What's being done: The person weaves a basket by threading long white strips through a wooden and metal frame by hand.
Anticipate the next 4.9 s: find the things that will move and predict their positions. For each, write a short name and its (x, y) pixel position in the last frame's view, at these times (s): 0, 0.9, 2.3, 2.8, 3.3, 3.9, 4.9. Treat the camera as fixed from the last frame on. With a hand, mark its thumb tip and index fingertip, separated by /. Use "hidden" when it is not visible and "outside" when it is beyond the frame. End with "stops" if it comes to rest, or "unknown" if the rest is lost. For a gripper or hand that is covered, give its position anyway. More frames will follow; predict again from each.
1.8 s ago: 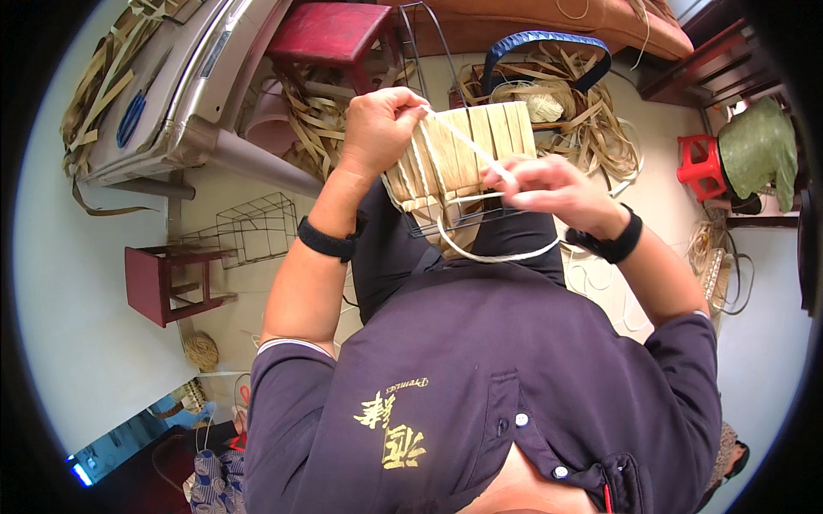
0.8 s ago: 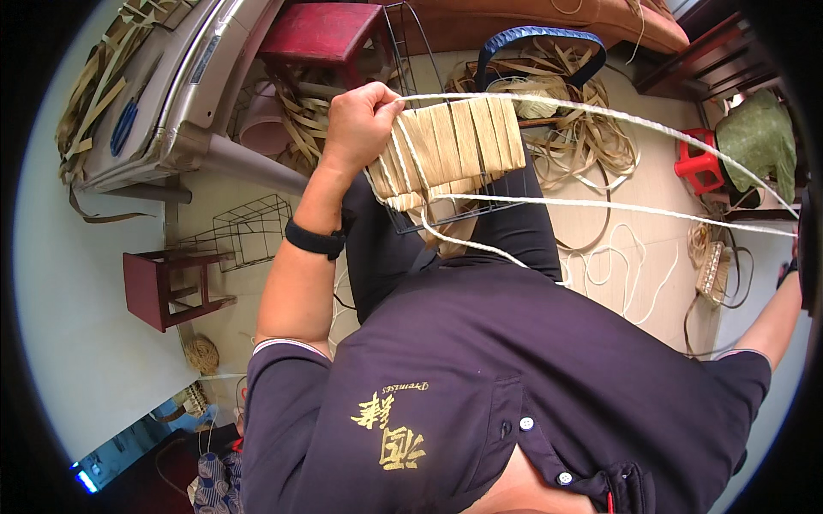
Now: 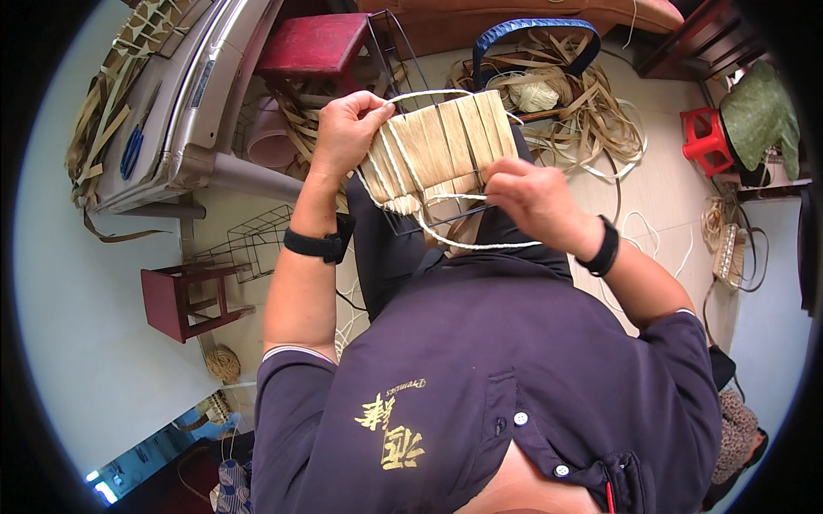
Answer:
long white twisted strip: (463, 197) (503, 195) (526, 220) (528, 188) (523, 220) (495, 216) (512, 197)
right hand: (496, 198)/(500, 194) (557, 194)/(562, 195) (743, 208)/(747, 200) (593, 185)/(593, 198) (662, 173)/(658, 157) (531, 232)/(526, 233) (568, 193)/(560, 203)

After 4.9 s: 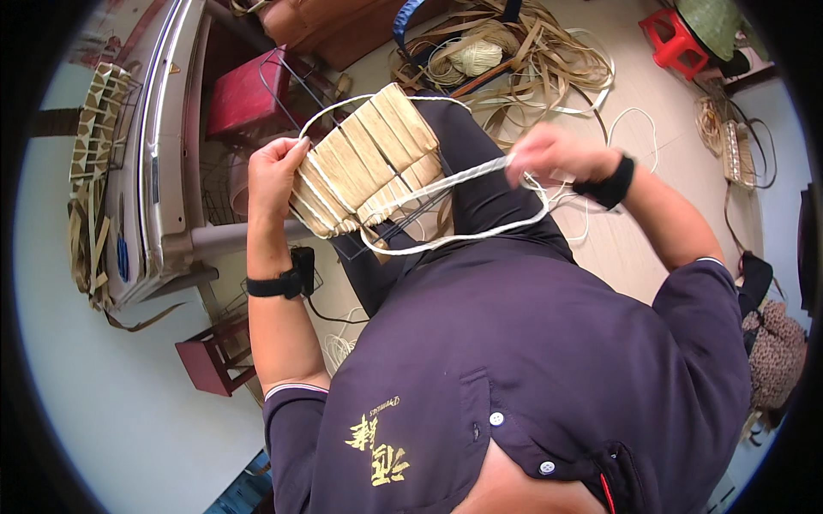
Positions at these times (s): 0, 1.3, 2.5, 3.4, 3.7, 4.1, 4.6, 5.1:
wire basket frame wrapped in tan strips: (366, 167) (375, 162) (378, 164) (376, 151) (373, 155) (366, 160) (369, 171) (371, 168)
long white twisted strip: (463, 177) (607, 160) (350, 112) (388, 210) (399, 225) (388, 214) (353, 174) (363, 164)
left hand: (306, 139)/(311, 145) (311, 137)/(315, 145) (315, 147)/(321, 158) (371, 198)/(373, 192) (386, 214)/(383, 210) (367, 217)/(365, 217) (320, 141)/(319, 138) (331, 134)/(331, 134)
right hand: (525, 153)/(520, 166) (647, 120)/(650, 106) (375, 194)/(364, 175) (407, 214)/(414, 228) (412, 228)/(409, 234) (414, 204)/(391, 211) (414, 208)/(403, 233) (399, 184)/(383, 182)

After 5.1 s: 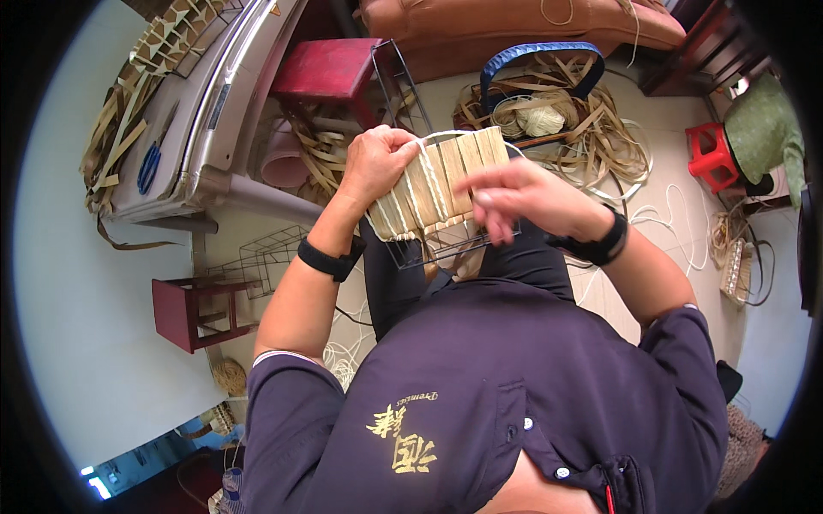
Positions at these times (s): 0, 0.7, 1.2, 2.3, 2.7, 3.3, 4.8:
long white twisted strip: (433, 182) (452, 219) (596, 187) (547, 242) (508, 216) (546, 252) (585, 241)
right hand: (479, 212)/(458, 205) (500, 291)/(465, 283) (748, 137)/(750, 107) (651, 180)/(649, 166) (547, 222)/(555, 221) (654, 205)/(646, 182) (758, 282)/(764, 285)

